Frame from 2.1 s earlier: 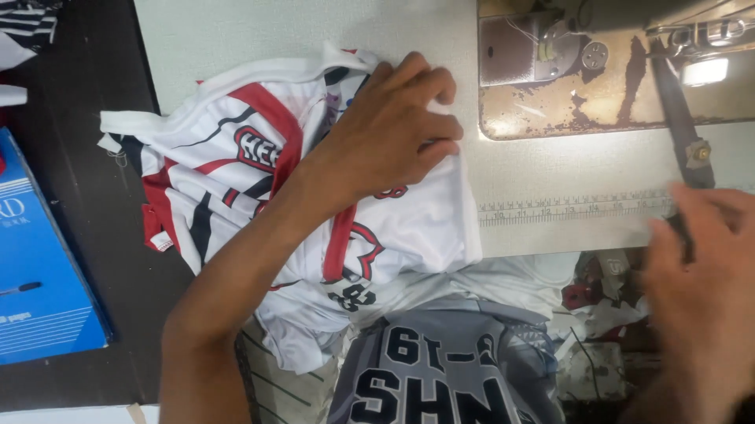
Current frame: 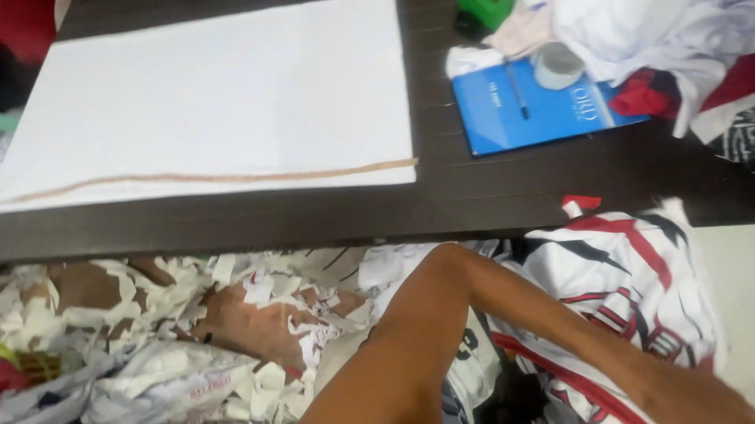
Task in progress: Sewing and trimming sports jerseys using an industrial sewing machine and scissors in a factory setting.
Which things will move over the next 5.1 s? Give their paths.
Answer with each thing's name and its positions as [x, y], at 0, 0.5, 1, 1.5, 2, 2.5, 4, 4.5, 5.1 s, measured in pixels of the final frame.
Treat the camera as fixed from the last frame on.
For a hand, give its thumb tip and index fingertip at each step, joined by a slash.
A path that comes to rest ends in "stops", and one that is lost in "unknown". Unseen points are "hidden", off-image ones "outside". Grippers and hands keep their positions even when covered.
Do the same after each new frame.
white jersey with red and black print: [613, 306] [627, 413] outside outside outside outside outside outside outside

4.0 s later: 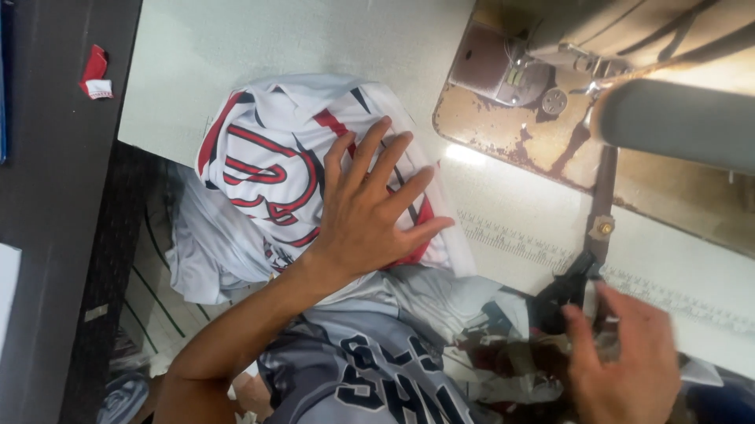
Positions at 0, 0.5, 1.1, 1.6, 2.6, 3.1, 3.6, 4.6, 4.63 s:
white jersey with red and black print: [319, 177] [318, 180] [314, 181] [314, 176] [319, 198] [293, 251] [295, 359] [298, 338] [303, 334]
black-handled tailor's scissors: [599, 236] [576, 296] [483, 286] [468, 266] [715, 252] [730, 237] stops
left hand: [455, 213]/[427, 170] [454, 228]/[426, 157] [462, 256]/[425, 150] [458, 260]/[422, 158] [376, 180]/[362, 138] [268, 146]/[288, 175] [207, 353]/[191, 264] [210, 331]/[249, 314] [213, 326]/[254, 304]
right hand: [565, 310]/[602, 279] [583, 398]/[592, 346] [473, 361]/[495, 298] [453, 342]/[478, 285] [698, 278]/[731, 225] [375, 237]/[416, 177] [444, 309]/[418, 294] [444, 294]/[436, 274] [450, 293]/[444, 268]

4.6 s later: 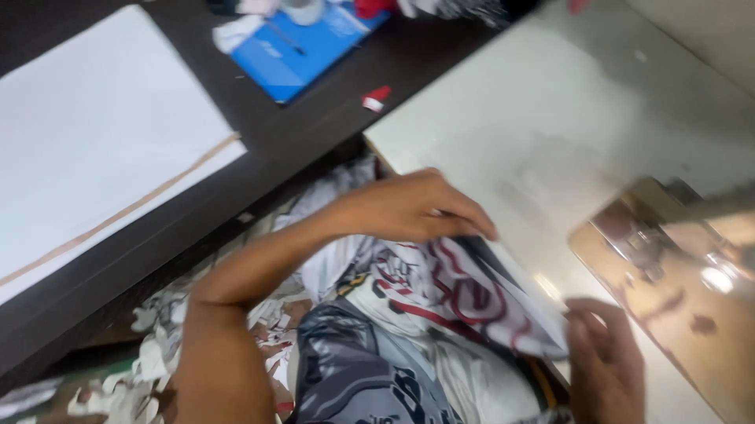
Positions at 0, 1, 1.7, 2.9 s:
white jersey with red and black print: [466, 289] [387, 249] [454, 235] [495, 222]
left hand: [476, 232]/[497, 237] [398, 155]/[403, 156] [557, 295]/[587, 272] [584, 274]/[584, 274]

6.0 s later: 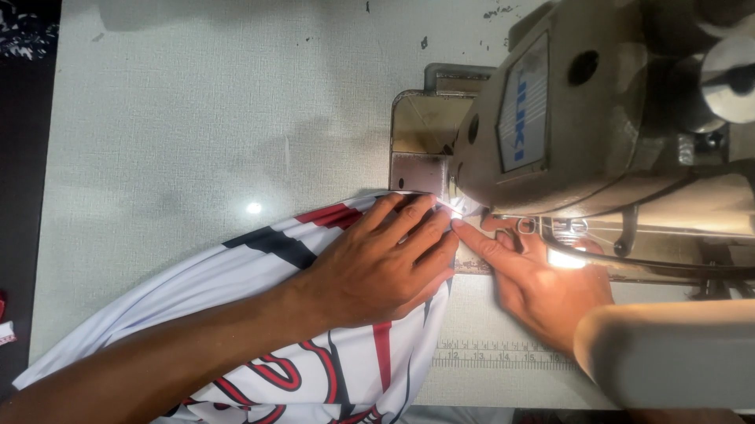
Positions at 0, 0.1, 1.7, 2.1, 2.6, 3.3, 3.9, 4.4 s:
white jersey with red and black print: [283, 324] [284, 323] [290, 334] [272, 361] [265, 306] [243, 301] [244, 319] [193, 416]
left hand: [453, 268]/[452, 233] [454, 267]/[450, 232] [442, 237]/[447, 210] [430, 262]/[446, 222] [239, 257]/[224, 189] outside outside outside

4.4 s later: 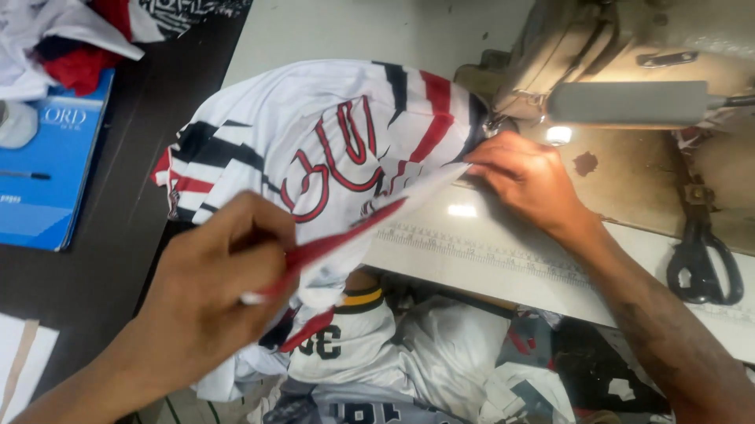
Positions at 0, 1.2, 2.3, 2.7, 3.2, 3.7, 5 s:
white jersey with red and black print: [324, 171] [332, 169] [349, 146] [348, 165] [363, 178] [357, 179] [341, 157]
left hand: [312, 267]/[268, 291] [469, 194]/[476, 162] [397, 302]/[367, 278] [317, 309]/[325, 296] [458, 403]/[450, 382] [458, 293]/[446, 287] [472, 201]/[479, 172]
right hand: [469, 172]/[464, 160] [472, 248]/[464, 234] [479, 176]/[482, 175] [486, 180]/[493, 184] [492, 185]/[495, 190] [482, 184]/[486, 189] [477, 280]/[463, 253]

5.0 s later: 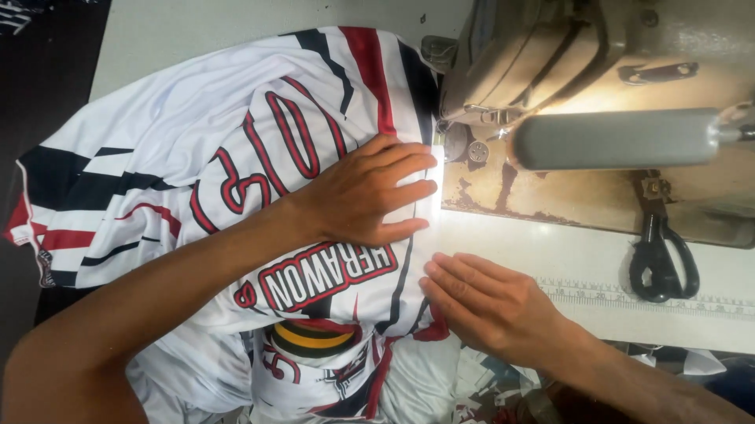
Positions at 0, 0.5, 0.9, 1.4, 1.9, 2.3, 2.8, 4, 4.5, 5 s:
white jersey with red and black print: [260, 188] [277, 172] [294, 166] [277, 164] [263, 226] [273, 299] [300, 217] [286, 151] [290, 144] [303, 146]
left hand: [425, 224]/[429, 191] [424, 198]/[421, 164] [426, 148]/[437, 101] [302, 250]/[289, 178] [321, 265]/[375, 194] [405, 214]/[391, 240] [395, 271]/[389, 272] [432, 171]/[417, 152] [419, 172]/[416, 138] [431, 118]/[434, 70]
right hand: [438, 311]/[420, 287] [435, 270]/[418, 259] [439, 211]/[424, 207] [412, 366]/[426, 340] outside/[418, 403] outside [533, 379]/[513, 372] [426, 286]/[419, 259] [425, 274]/[422, 243] [430, 219]/[431, 185]

